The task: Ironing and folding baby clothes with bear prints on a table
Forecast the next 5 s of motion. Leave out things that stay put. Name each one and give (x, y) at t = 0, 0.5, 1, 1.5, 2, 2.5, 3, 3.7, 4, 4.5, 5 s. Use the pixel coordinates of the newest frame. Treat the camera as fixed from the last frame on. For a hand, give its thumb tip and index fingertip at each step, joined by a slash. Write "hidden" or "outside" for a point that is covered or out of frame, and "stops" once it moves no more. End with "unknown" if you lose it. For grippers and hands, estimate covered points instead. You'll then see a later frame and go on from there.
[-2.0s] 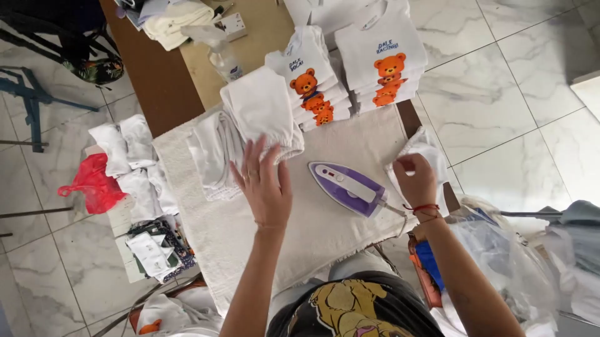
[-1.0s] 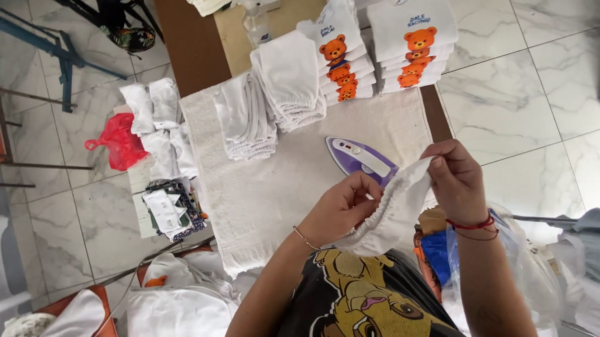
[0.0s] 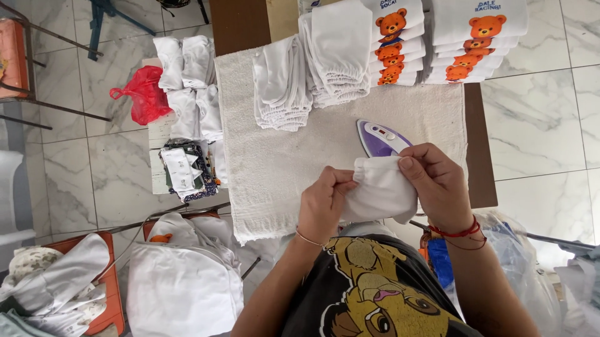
white footed baby pants: (382, 190) (365, 196) (298, 185) (297, 184) (289, 152) (292, 177) (293, 175) (290, 174) stops
left hand: (351, 178)/(348, 184) (351, 190)/(335, 188) (228, 162)/(227, 177) (227, 172)/(223, 183) (218, 173)/(229, 170) (276, 207)/(283, 211) (353, 211)/(353, 207) (363, 200)/(355, 196) (360, 199)/(353, 196) (351, 194)/(351, 195) (358, 196)/(352, 194)
right hand: (408, 157)/(402, 160) (376, 175)/(371, 168) (373, 208)/(372, 201) (378, 201)/(381, 198) (412, 147)/(406, 156) (383, 211)/(375, 211) (371, 199)/(378, 195) (365, 199)/(371, 189) (366, 198)/(372, 188) (362, 194)/(362, 184) (360, 197)/(355, 188)

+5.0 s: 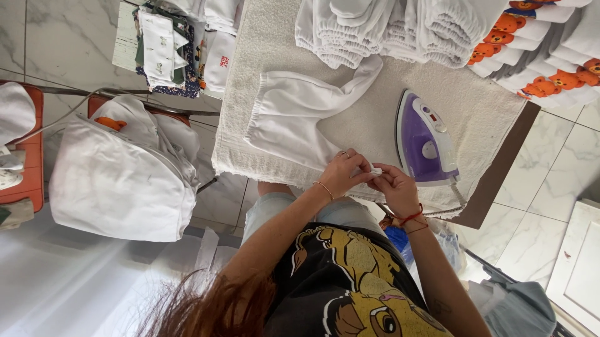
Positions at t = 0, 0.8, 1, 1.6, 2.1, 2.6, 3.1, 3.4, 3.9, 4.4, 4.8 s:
white footed baby pants: (305, 117) (307, 116) (307, 116) (306, 114) (306, 118) (307, 120) (302, 123) (291, 109) (290, 124) (299, 110) (304, 125)
purple and white iron: (427, 139) (427, 139) (427, 139) (427, 139) (427, 139) (427, 139) (380, 169) (306, 147) (371, 181) (303, 140) (372, 156)
left hand: (373, 176)/(367, 170) (365, 167)/(359, 166) (361, 165)/(358, 163) (369, 170)/(363, 166) (363, 205)/(372, 184) (332, 200)/(355, 185) (269, 132)/(253, 130) (247, 132)/(242, 134) (241, 132)/(238, 132) (244, 133)/(241, 135) (266, 99)/(256, 104)
right hand: (375, 177)/(374, 165) (363, 170)/(378, 161) (371, 164)/(376, 162) (372, 158)/(375, 163) (406, 178)/(393, 182) (387, 175)/(388, 171) (370, 182)/(373, 160) (292, 162)/(288, 134) (362, 193)/(363, 166) (287, 153)/(285, 123) (374, 154)/(382, 134)

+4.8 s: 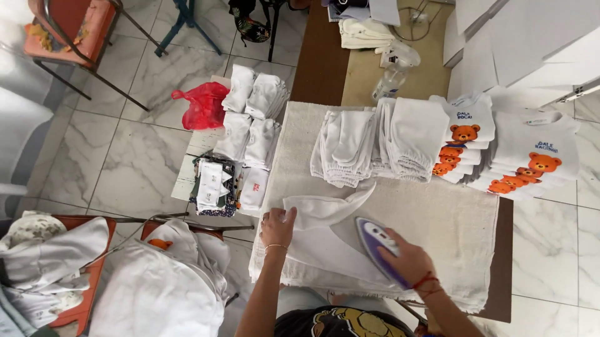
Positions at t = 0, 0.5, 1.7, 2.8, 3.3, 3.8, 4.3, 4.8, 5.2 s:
white footed baby pants: (323, 227) (325, 230) (312, 268) (311, 235) stops
purple and white iron: (382, 249) (428, 240) stops
left hand: (293, 210)/(285, 215) (299, 209)/(291, 215) (265, 254)/(250, 249) (370, 264)/(364, 260) (371, 263)/(366, 253) (368, 263)/(369, 252) (368, 261)/(372, 252) (367, 260)/(372, 253) (380, 263)/(375, 261)
right hand: (381, 245)/(385, 229) (388, 223)/(389, 209) (375, 272)/(370, 265) (382, 262)/(386, 259) (387, 255)/(395, 258) (391, 270)/(401, 266) (392, 269)/(395, 268) (391, 270)/(392, 266) (382, 268)/(394, 264)

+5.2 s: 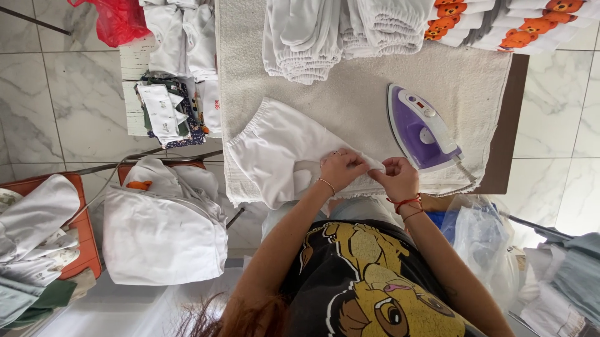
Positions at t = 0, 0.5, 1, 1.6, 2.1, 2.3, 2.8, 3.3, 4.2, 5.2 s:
white footed baby pants: (287, 150) (288, 150) (289, 150) (281, 148) (277, 161) (282, 150) (261, 160) (263, 171) (278, 155) (299, 168)
purple and white iron: (422, 128) (422, 128) (422, 128) (412, 142) (294, 135) (342, 164) (295, 144) (266, 143) (354, 126) (392, 117)
left hand: (368, 166)/(362, 165) (366, 164)/(362, 163) (353, 169)/(359, 158) (351, 157)/(353, 149) (258, 110)/(255, 109) (260, 110)/(258, 108) (260, 176)/(248, 183) (245, 189)/(250, 194) (244, 171)/(225, 171) (285, 185)/(276, 174)
right hand: (371, 172)/(384, 164) (382, 171)/(380, 169) (384, 170)/(380, 166) (398, 141)/(415, 118) (281, 142)/(284, 115) (328, 175)/(336, 147) (285, 154)/(288, 126) (267, 153)/(253, 133) (346, 122)/(358, 98) (306, 188)/(316, 130)

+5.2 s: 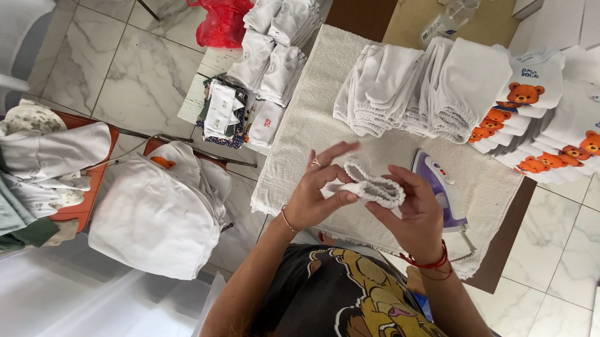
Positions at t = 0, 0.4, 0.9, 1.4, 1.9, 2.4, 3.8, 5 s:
white footed baby pants: (370, 189) (376, 189) (358, 197) (341, 192) (337, 188) (337, 188) (366, 191) (361, 187)
left hand: (362, 196)/(354, 187) (356, 213)/(353, 181) (298, 184)/(297, 170) (295, 173)/(289, 170) (292, 178)/(279, 173) (287, 174)/(279, 169) (317, 180)/(326, 172) (356, 205)/(348, 173)
right hand: (364, 208)/(391, 167) (373, 200)/(386, 182) (402, 203)/(415, 206) (379, 190)/(381, 182) (342, 201)/(359, 173) (342, 193)/(345, 193) (332, 188)/(335, 177) (366, 206)/(382, 181)

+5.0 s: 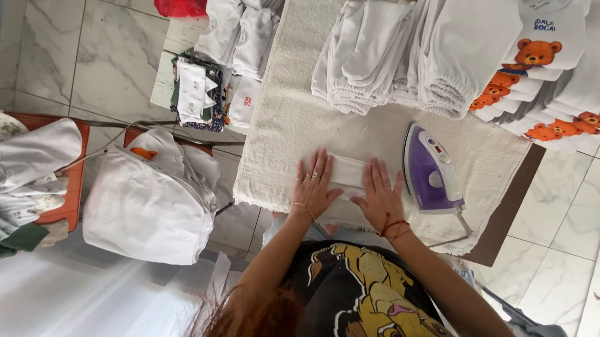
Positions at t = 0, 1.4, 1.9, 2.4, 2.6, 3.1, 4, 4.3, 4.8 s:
white footed baby pants: (347, 175) hidden hidden (325, 161) (336, 172) (330, 166) (333, 161) (317, 154) (333, 161)
purple and white iron: (432, 170) hidden hidden (417, 193) (418, 199) (353, 199) (358, 194) (339, 165) (391, 194)

